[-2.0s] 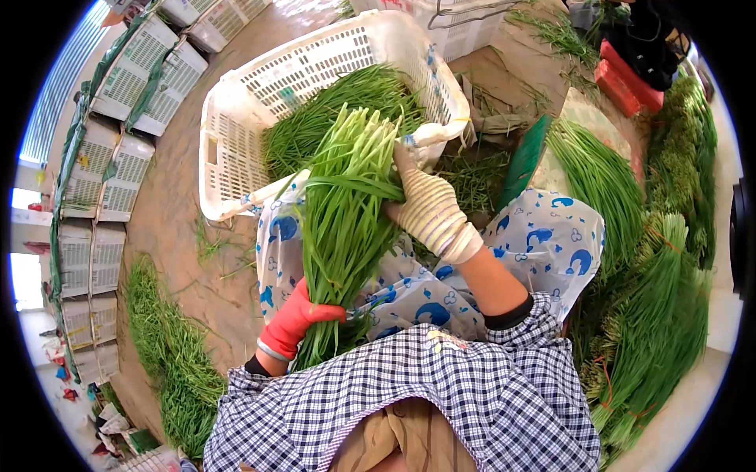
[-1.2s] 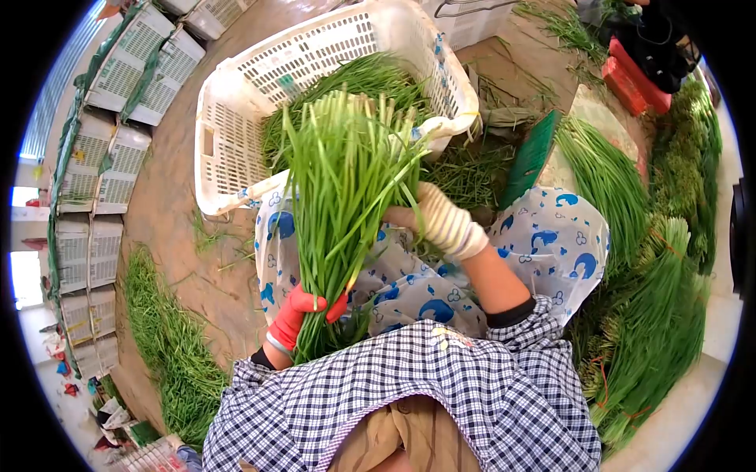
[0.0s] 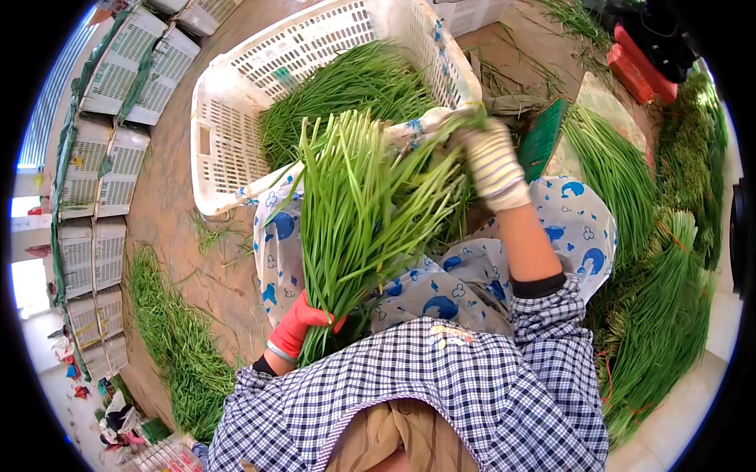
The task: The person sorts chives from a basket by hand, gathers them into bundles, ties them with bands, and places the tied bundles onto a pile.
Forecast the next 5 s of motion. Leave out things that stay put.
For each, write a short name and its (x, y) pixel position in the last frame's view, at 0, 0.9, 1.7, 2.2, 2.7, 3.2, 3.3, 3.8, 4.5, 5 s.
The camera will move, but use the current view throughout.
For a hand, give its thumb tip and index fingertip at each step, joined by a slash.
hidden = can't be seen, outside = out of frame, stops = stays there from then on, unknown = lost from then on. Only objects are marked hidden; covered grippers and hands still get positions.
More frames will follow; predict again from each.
bunch of green chives: (352, 218) (362, 217) (368, 225) (388, 231) (381, 245) (382, 257) (387, 258) (379, 264) (390, 261) (393, 260)
handful of loose chive leaves: (451, 136) (531, 127) (552, 140) (499, 147) (529, 143) (416, 165) (455, 141) hidden hidden hidden
left hand: (331, 322)/(351, 291) (351, 321)/(360, 284) (358, 319)/(353, 277) (349, 312)/(341, 265) (318, 304)/(331, 255) (316, 310)/(336, 268) (318, 308)/(337, 272) (319, 306)/(342, 282) (319, 310)/(339, 279) (320, 307)/(336, 277)
right hand: (449, 133)/(446, 123) (486, 151)/(476, 126) (525, 137)/(513, 123) (487, 154)/(483, 129) (522, 136)/(508, 146) (423, 191)/(420, 192) (477, 153)/(460, 164) (405, 232)/(415, 212) (466, 201)/(469, 199) (495, 208)/(491, 192)

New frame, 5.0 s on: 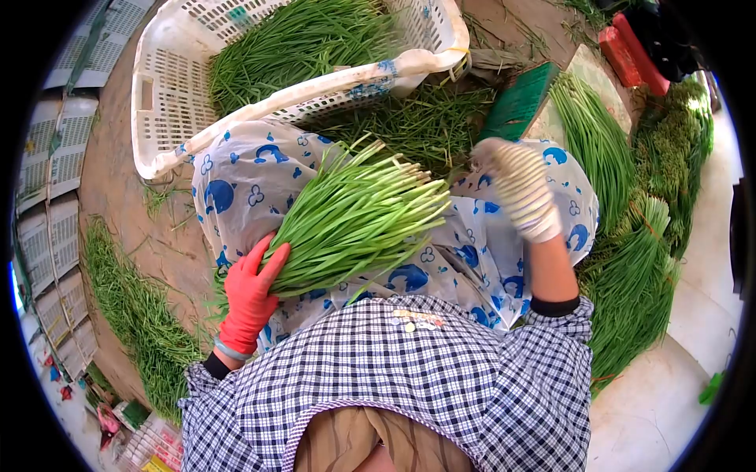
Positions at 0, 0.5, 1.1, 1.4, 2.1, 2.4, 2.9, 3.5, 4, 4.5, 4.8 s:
bunch of green chives: (352, 222) (351, 223) (350, 225) (354, 225) (344, 227) (349, 220) (342, 199) (344, 194) (326, 186) (327, 192) (327, 203)
left hand: (271, 279)/(287, 245) (276, 278)/(288, 246) (273, 280)/(290, 250) (273, 281)/(292, 252) (275, 282)/(291, 249) (284, 275)/(281, 236) (299, 281)/(280, 224) (307, 292)/(291, 229) (304, 303)/(307, 250) (303, 305)/(311, 253) (313, 308)/(313, 259)
right hand: (474, 169)/(470, 151) (496, 162)/(494, 146) (407, 168)/(422, 165) (391, 132)/(401, 113) (410, 206)/(418, 194) (486, 138)/(485, 128) (412, 158)/(425, 133) (584, 128)/(565, 119) (378, 144)/(401, 120) (373, 148)/(376, 115) (359, 160)/(355, 110)

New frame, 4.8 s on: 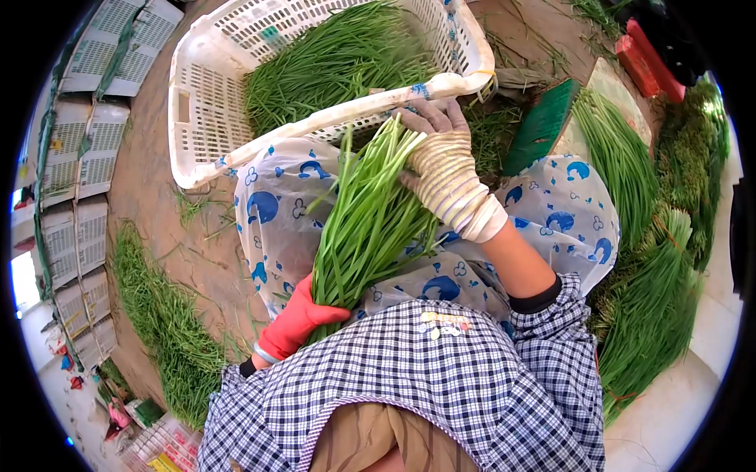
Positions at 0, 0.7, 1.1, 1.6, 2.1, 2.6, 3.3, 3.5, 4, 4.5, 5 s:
bunch of green chives: (366, 217) (364, 218) (330, 208) (323, 208) (321, 207) (315, 206) (329, 233) (326, 233) (327, 220) (320, 230) (335, 146)
left hand: (349, 316)/(350, 270) (335, 320)/(347, 287) (303, 312)/(330, 298) (297, 312)/(337, 288) (298, 310)/(334, 295) (294, 309)/(335, 285) (263, 291)/(260, 261) (250, 210)/(208, 147) (351, 147)/(335, 97) (356, 154)/(351, 100) (176, 26)/outside
right hand: (396, 178)/(393, 130) (524, 93)/(529, 88) (506, 178)/(514, 152) (564, 136)/(560, 128) (420, 176)/(406, 178) (558, 163)/(532, 151) (362, 142)/(352, 134) (358, 139)/(346, 131) (382, 123)/(364, 119) (368, 134)/(360, 126) (626, 75)/(618, 69)

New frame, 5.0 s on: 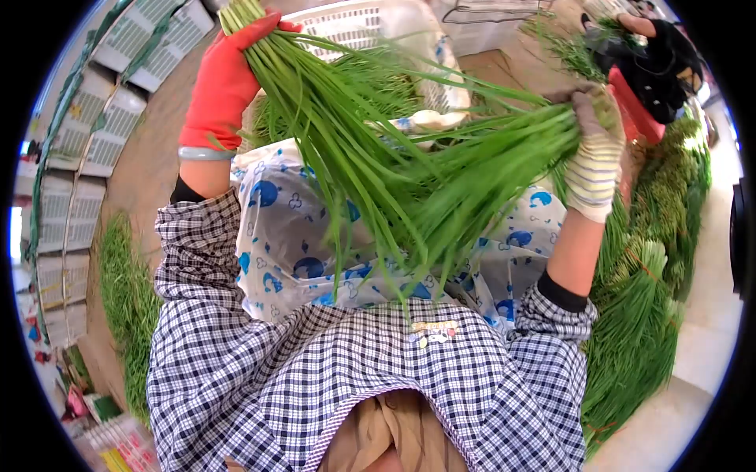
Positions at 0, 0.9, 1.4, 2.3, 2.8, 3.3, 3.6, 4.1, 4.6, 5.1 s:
bunch of green chives: (366, 153) (314, 238) (402, 251) (408, 247) (415, 242) (413, 241) (415, 241) (410, 241) (408, 240) (403, 242)
left hand: (252, 19)/outside (282, 102)/(339, 82) (402, 256)/(414, 217) (368, 242)/(403, 243) (373, 244)/(405, 243) (377, 242)/(406, 241) (373, 243)/(405, 243) (373, 236)/(405, 233) (367, 232)/(402, 222) (400, 235)/(413, 211)
right hand: (592, 113)/(586, 110) (377, 125)/(347, 100) (453, 202)/(440, 174) (443, 171)/(439, 174) (442, 174)/(437, 176) (431, 174)/(435, 167) (480, 143)/(474, 137) (491, 126)/(479, 119) (552, 177)/(509, 143) (432, 173)/(447, 120)

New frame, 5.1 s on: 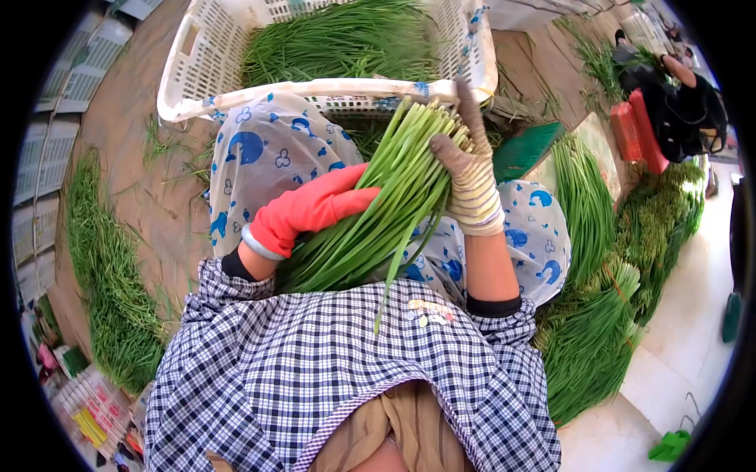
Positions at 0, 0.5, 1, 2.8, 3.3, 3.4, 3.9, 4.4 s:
bunch of green chives: (380, 210) (360, 223) (523, 118) (579, 99) (400, 119) (393, 126) (383, 129) (381, 119)
left hand: (378, 203)/(398, 177) (373, 176)/(391, 147) (347, 167)/(371, 154) unknown
right hand: (428, 141)/(457, 87) (414, 121)/(411, 93) (696, 99)/(692, 86) unknown

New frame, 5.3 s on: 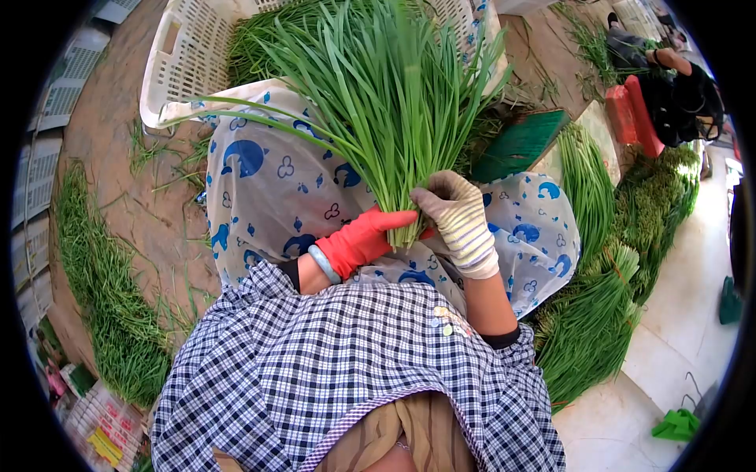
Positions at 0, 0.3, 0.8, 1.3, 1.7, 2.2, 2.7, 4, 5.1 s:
left hand: (410, 213)/(428, 199) (411, 234)/(422, 197) (406, 195)/(434, 196) (409, 210)/(429, 203) (404, 208)/(426, 198) (404, 207)/(426, 203) (415, 219)/(425, 205) (412, 213)/(423, 205) (408, 236)/(415, 227)
right hand: (413, 195)/(417, 193) (405, 221)/(407, 208) (495, 239)/(495, 215) (442, 307)/(437, 301) (421, 242)/(424, 215) (422, 238)/(423, 214) (430, 206)/(449, 197) (512, 237)/(530, 213) (414, 238)/(409, 196)

